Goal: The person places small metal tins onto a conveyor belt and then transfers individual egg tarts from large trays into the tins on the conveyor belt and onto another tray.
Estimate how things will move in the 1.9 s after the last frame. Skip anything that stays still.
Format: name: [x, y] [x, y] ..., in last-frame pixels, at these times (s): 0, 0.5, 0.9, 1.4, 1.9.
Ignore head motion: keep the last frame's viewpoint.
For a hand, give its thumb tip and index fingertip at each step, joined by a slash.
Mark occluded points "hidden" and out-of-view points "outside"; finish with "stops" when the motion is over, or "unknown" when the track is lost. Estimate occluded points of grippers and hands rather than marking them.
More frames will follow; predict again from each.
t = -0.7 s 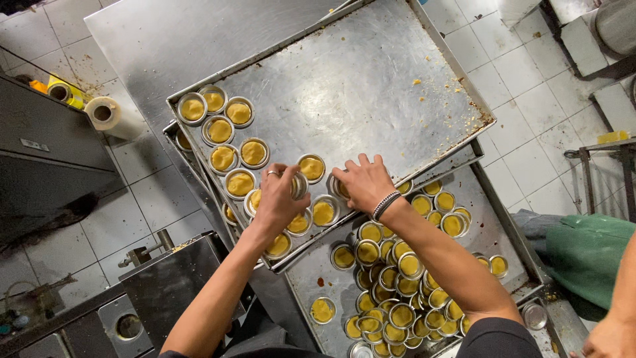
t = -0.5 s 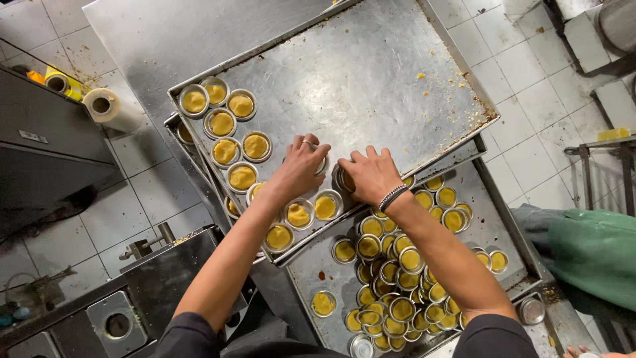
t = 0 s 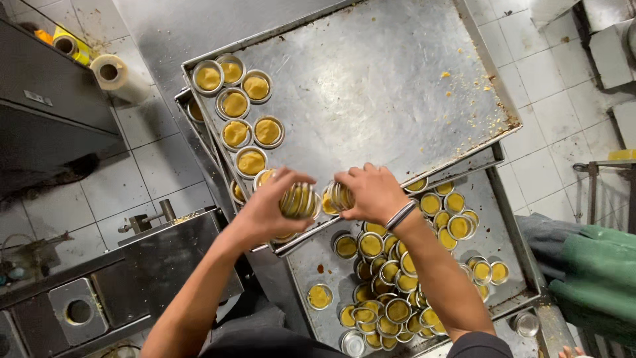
stack of metal tart tins with yellow dough: [298, 201] [280, 225] [272, 213] [283, 240] outside
stack of metal tart tins with yellow dough: [342, 196] [321, 181] [317, 182] [351, 171] [338, 206]
left hand: [310, 233]/[314, 190] [283, 233]/[295, 228] [295, 235]/[298, 233] [288, 267]/[296, 223] outside
right hand: [343, 222]/[337, 186] [332, 205]/[325, 169] [324, 204]/[315, 170] [331, 187]/[344, 159] [333, 189]/[335, 177]

